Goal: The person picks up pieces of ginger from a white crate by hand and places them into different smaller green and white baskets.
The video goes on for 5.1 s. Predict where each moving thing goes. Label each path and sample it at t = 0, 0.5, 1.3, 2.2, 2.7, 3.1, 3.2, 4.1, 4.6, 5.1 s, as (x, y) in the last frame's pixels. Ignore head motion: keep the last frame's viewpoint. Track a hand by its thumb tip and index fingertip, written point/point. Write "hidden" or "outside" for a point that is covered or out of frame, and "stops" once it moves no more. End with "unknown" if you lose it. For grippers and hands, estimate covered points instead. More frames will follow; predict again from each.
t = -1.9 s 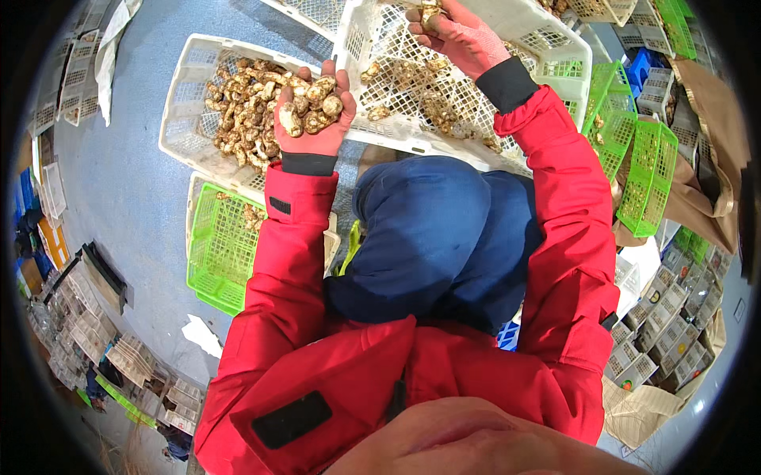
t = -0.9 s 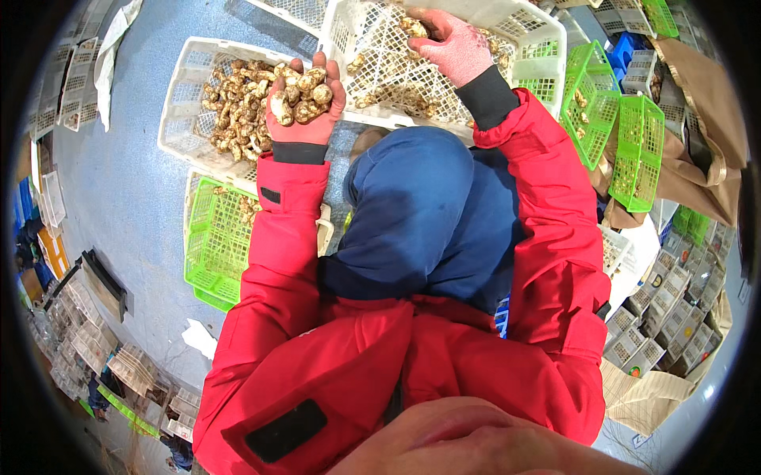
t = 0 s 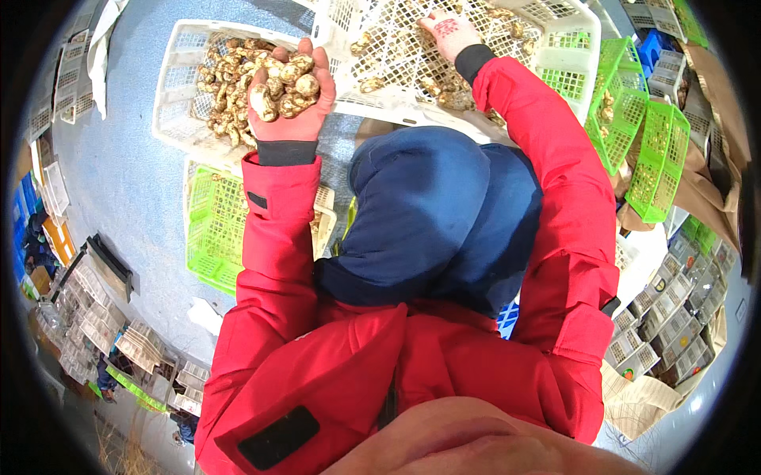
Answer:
handful of ginger pieces: (283, 87) (287, 83) (294, 83) (300, 80) (300, 83) (301, 78) (295, 80) (297, 83) (293, 83) (293, 88)
ginger piece: hidden (452, 10) hidden (533, 23) (607, 85) hidden hidden hidden hidden hidden
small ginger piece: hidden hidden hidden hidden (512, 110) (501, 102) (499, 84) (527, 69) (487, 81) (471, 82)
left hand: (260, 72)/(278, 52) (262, 65)/(283, 47) (273, 62)/(295, 46) (277, 62)/(299, 44) (279, 58)/(303, 42) (276, 59)/(298, 43) (273, 61)/(295, 44) (274, 61)/(296, 46) (270, 65)/(292, 47) (271, 68)/(289, 50)
right hand: (432, 26)/(420, 11) (467, 13)/(445, 1) (552, 11)/(545, 2) (546, 23)/(537, 13) (609, 78)/(616, 69) (485, 95)/(485, 79) (485, 84)/(483, 71) (513, 56)/(504, 31) (485, 87)/(476, 69) (472, 34)/(478, 23)

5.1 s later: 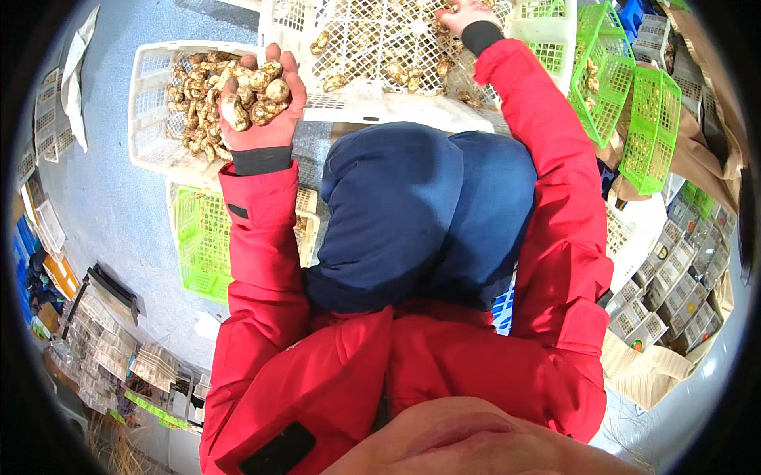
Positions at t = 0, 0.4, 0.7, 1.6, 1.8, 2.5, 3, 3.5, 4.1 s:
handful of ginger pieces: (254, 96) (253, 96) (251, 95) (249, 98) (257, 92) (250, 97) (254, 94) (235, 103) (185, 250)
short ginger piece: (445, 20) (438, 7) (438, 11) (441, 31) (446, 30) (465, 26) (464, 35) hidden hidden
long ginger piece: hidden hidden hidden hidden hidden outside outside (479, 11) (281, 232)
left hand: (230, 79)/(246, 58) (228, 80)/(246, 59) (225, 79)/(242, 60) (225, 81)/(241, 63) (229, 78)/(246, 59) (226, 83)/(241, 63) (228, 80)/(245, 59) (210, 86)/(227, 62) (165, 250)/(165, 237)
right hand: (446, 14)/(451, 1) (459, 7)/outside (447, 7)/outside (442, 15)/(428, 13) (472, 5)/outside outside outside/(442, 1) outside (240, 229)/(239, 215)

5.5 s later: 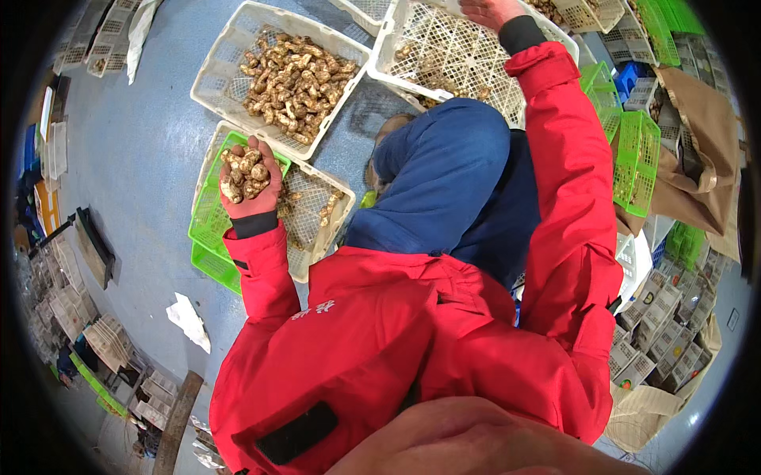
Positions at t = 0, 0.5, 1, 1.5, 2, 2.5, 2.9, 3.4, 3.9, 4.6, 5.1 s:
handful of ginger pieces: (244, 173) (321, 100) (332, 98) (354, 85) (357, 86) (355, 87) (356, 88) (389, 76) (372, 71) (416, 64) (427, 65)
pale-tipped ginger piece: (404, 51) (438, 51) (472, 16) (478, 22) (472, 34) (465, 34) (468, 43) (412, 50) (389, 55) (440, 50) (449, 54)
ginger piece: (453, 68) (453, 68) (453, 68) (453, 68) (453, 68) (453, 68) (453, 68) (438, 75) (429, 80) (500, 42) (498, 40)
left hand: (223, 166)/(234, 149) (305, 81)/(326, 63) (319, 75)/(341, 63) (340, 63)/(362, 51) (343, 63)/(365, 55) (340, 64)/(363, 55) (342, 64)/(365, 55) (365, 49)/(394, 39) (351, 47)/(375, 38) (402, 37)/(426, 36) (414, 39)/(438, 39)
right hand: outside (444, 51)/(436, 40) (480, 22)/(462, 8) (482, 16)/(482, 18) (476, 33)/(462, 28) (471, 43)/(459, 29) (468, 47)/(464, 36) (433, 54)/(422, 37) (432, 84)/(425, 75) (499, 40)/(489, 25) (488, 45)/(494, 14)

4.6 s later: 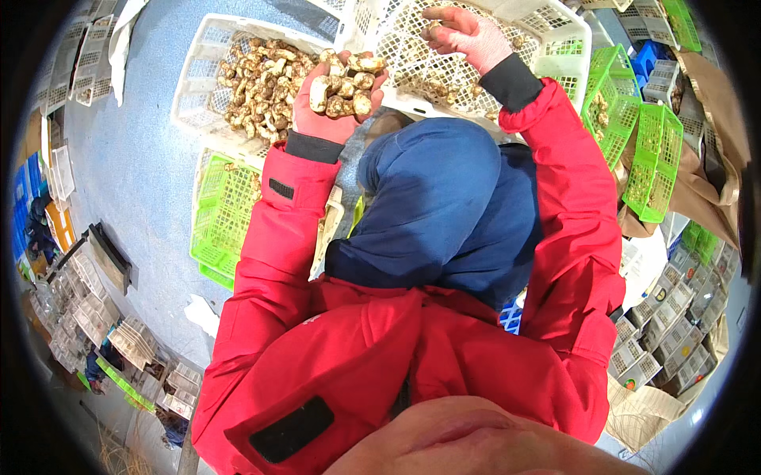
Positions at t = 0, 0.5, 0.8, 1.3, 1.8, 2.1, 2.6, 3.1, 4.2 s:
handful of ginger pieces: (345, 87) (359, 83) (370, 62) (393, 48) hidden hidden hidden hidden hidden
pale-tipped ginger piece: (369, 63) (382, 63) (394, 45) hidden hidden hidden hidden hidden hidden
ginger piece: (435, 36) (427, 37) (453, 32) hidden hidden hidden hidden hidden hidden
thick ginger piece: hidden hidden hidden hidden (442, 53) (460, 34) (453, 37) (450, 30) (451, 52)
left hand: (320, 64)/(346, 54) (336, 60)/(362, 52) (348, 42)/(374, 36) (369, 35)/(372, 30) (383, 60)/(381, 50) (389, 67)/(385, 59) (387, 67)/(386, 58) (385, 69)/(383, 62) (428, 69)/(429, 58)
right hand: (433, 33)/(422, 15) (419, 45)/(418, 5) (448, 24)/(440, 16) (432, 63)/(443, 57) (444, 44)/(436, 52) (479, 28)/(453, 15) (457, 30)/(449, 21) (450, 39)/(440, 18) (461, 47)/(446, 40)

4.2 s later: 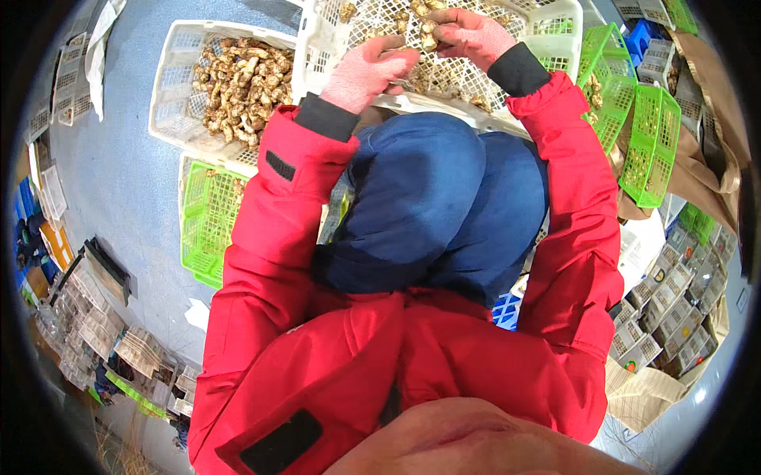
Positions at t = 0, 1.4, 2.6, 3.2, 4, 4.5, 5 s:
thick ginger piece: (429, 34) (396, 37) (390, 38) (386, 50) (377, 37) (337, 28) hidden
left hand: (403, 56)/(404, 43) (390, 50)/(403, 50) (364, 40)/(376, 25) (298, 28)/(356, 3) (292, 37)/(344, 11) (255, 47)/(293, 18) outside
right hand: (439, 29)/(423, 22) (444, 20)/(427, 21) (410, 27)/(401, 25) (404, 39)/(394, 37) (419, 17)/(400, 17) (439, 27)/(430, 25) (502, 21)/(514, 26)

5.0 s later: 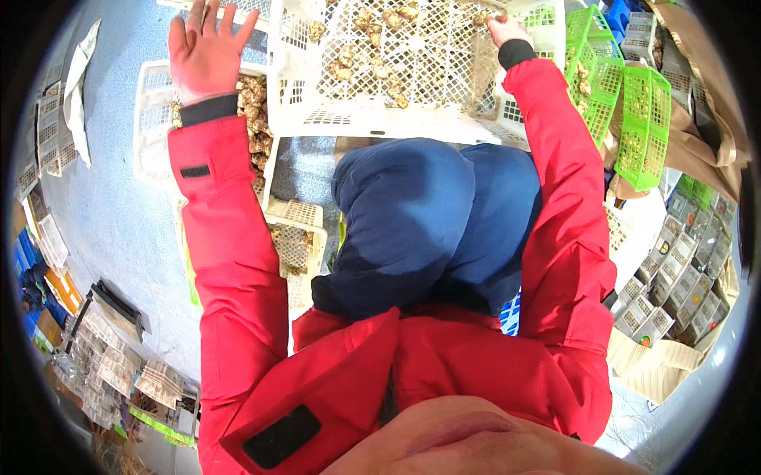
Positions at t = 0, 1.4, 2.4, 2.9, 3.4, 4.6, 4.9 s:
large white perforated crate: (410, 53) (410, 53) (410, 53) (410, 53) (410, 53) (407, 39) outside
left hand: (184, 18)/outside (259, 77)/(280, 63) (348, 69)/(363, 63) (265, 59)/(322, 25) (263, 70)/(312, 30) (251, 78)/(247, 70) (204, 85)/(197, 73)
right hand: (483, 17)/(495, 20) (394, 87)/(388, 75) (369, 59)/(354, 41) (372, 56)/(357, 25) (367, 48)/(352, 36) (543, 80)/(554, 76) (559, 129)/(548, 112)

